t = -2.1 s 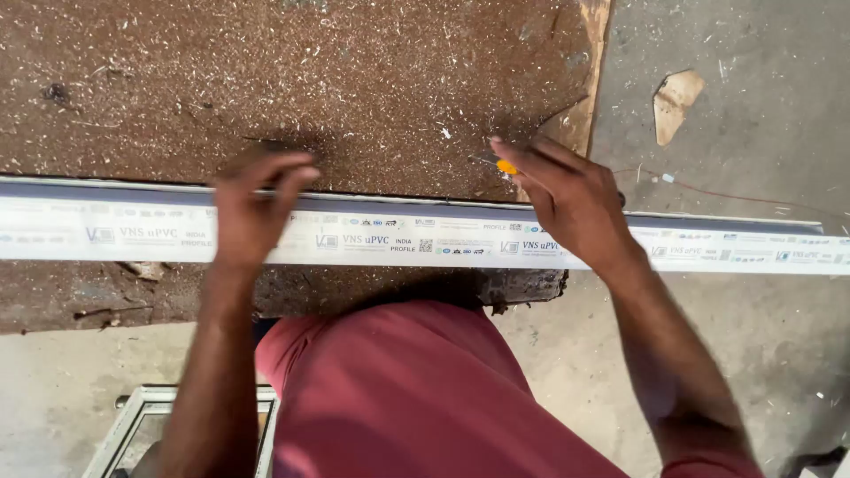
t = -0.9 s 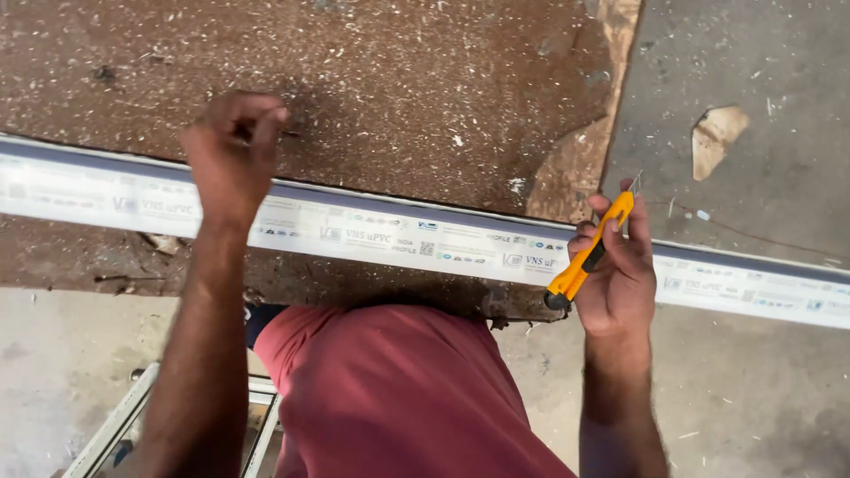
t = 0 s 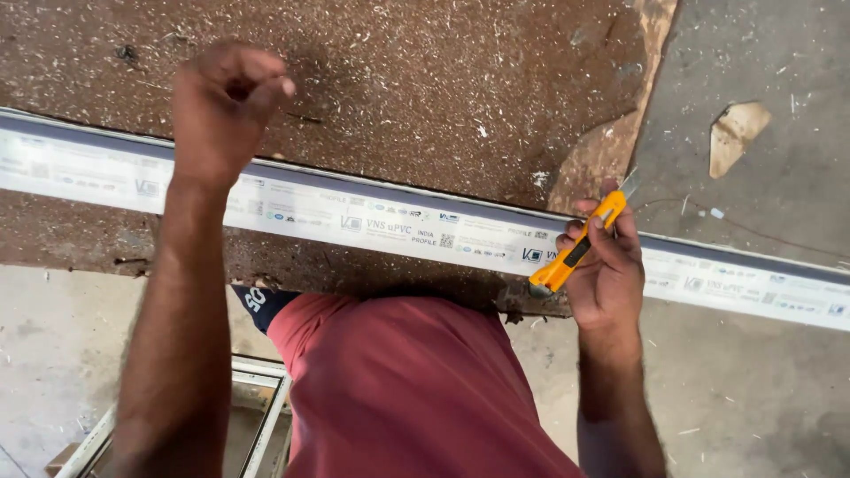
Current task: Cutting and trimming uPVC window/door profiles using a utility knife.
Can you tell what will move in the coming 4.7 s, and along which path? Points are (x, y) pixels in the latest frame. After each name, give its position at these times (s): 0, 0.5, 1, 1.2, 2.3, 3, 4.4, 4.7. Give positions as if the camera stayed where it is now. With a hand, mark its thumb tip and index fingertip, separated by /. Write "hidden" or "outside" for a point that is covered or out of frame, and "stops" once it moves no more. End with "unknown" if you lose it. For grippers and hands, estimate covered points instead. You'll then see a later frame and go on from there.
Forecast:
yellow utility knife: (580, 240) (548, 237) (381, 179) (364, 176) (392, 188) (496, 214) (467, 253) (567, 273)
long white uPVC profile: (398, 223) (398, 223) (352, 218) (344, 219) (344, 223) (370, 241) (401, 248) (411, 253)
left hand: (276, 75)/(266, 53) (241, 77)/(237, 93) (163, 93)/(167, 100) (155, 96)/(159, 102) (155, 100)/(156, 108) (180, 153)/(186, 160) (300, 202)/(308, 182) (313, 201)/(318, 187)
right hand: (597, 223)/(609, 187) (540, 227)/(555, 199) (367, 189)/(328, 177) (352, 188)/(315, 174) (379, 197)/(344, 181) (480, 206)/(445, 180) (462, 263)/(435, 225) (557, 275)/(530, 237)

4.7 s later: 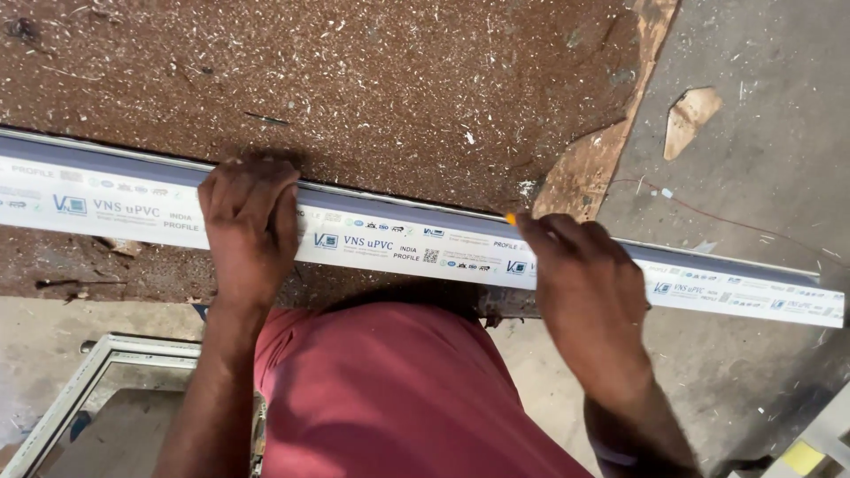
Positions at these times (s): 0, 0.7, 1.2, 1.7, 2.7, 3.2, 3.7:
yellow utility knife: (560, 250) (592, 239) (592, 239) (566, 232) (502, 250) (597, 256) (686, 268)
long white uPVC profile: (398, 236) (426, 244) (426, 244) (426, 244) (428, 248) (439, 245) (442, 245)
left hand: (286, 185)/(291, 168) (425, 209)/(429, 219) (436, 199)/(448, 202) (409, 201)/(438, 211) (308, 176)/(305, 168) (305, 172)/(303, 169) (304, 169)/(302, 165)
right hand: (550, 252)/(522, 214) (581, 243)/(576, 208) (583, 238)/(580, 201) (563, 230)/(554, 196) (489, 269)/(463, 229) (591, 268)/(558, 230) (655, 252)/(628, 236)

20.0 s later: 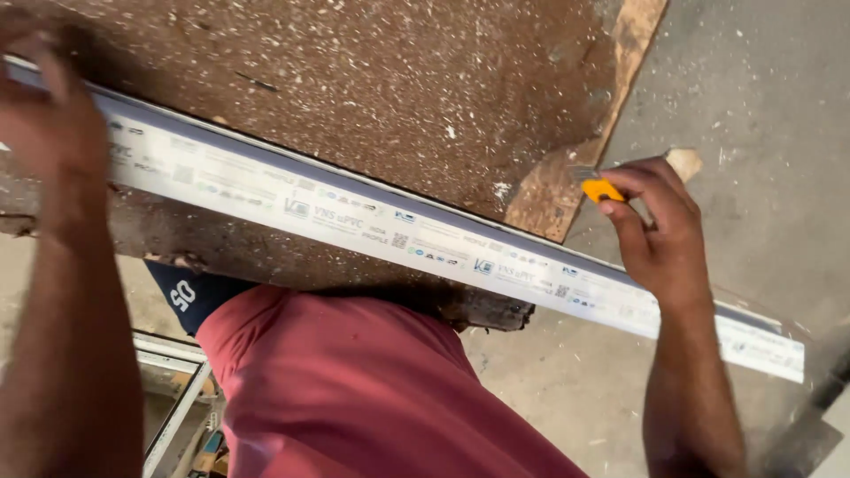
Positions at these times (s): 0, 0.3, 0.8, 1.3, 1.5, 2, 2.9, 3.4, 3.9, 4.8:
yellow utility knife: (614, 191) (478, 165) (430, 137) (424, 123) (418, 123) (402, 113) (301, 74) (190, 42) outside outside
long white uPVC profile: hidden (350, 220) (322, 216) (318, 213) (319, 217) (310, 211) (273, 206) (166, 170) (61, 135) outside
right hand: (592, 202)/(585, 182) (482, 167)/(472, 141) (421, 169)/(384, 183) (414, 167)/(386, 175) (410, 166)/(383, 177) (396, 162)/(362, 174) (304, 120)/(261, 140) (201, 97)/(166, 118) (92, 49)/(63, 75) outside

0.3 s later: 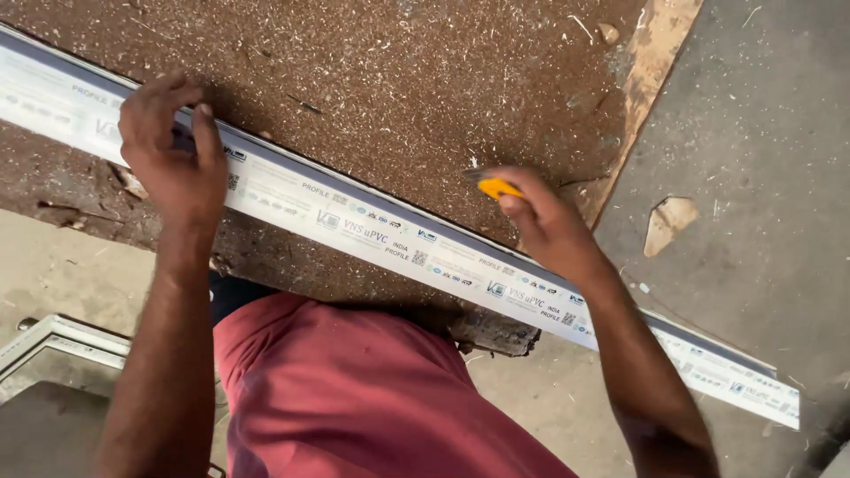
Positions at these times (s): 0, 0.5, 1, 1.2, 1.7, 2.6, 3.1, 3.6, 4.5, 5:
yellow utility knife: (510, 193) (465, 162) (461, 148) (455, 147) (441, 137) (352, 91) (253, 53) (155, 3) outside hidden
long white uPVC profile: (379, 231) (349, 223) (349, 221) (349, 225) (342, 218) (306, 210) (218, 168) (132, 128) outside outside
left hand: (192, 111)/(197, 100) (89, 76)/(93, 57) (95, 77)/(107, 57) (91, 61)/(101, 49) (99, 79)/(115, 67) (105, 91)/(121, 81) (35, 82)/(8, 37) outside outside outside
right hand: (514, 195)/(506, 170) (453, 190)/(415, 200) (447, 188)/(420, 192) (444, 186)/(417, 194) (430, 181)/(397, 190) (349, 134)/(307, 149) (256, 102)/(221, 119) (162, 50)/(133, 71) outside unknown

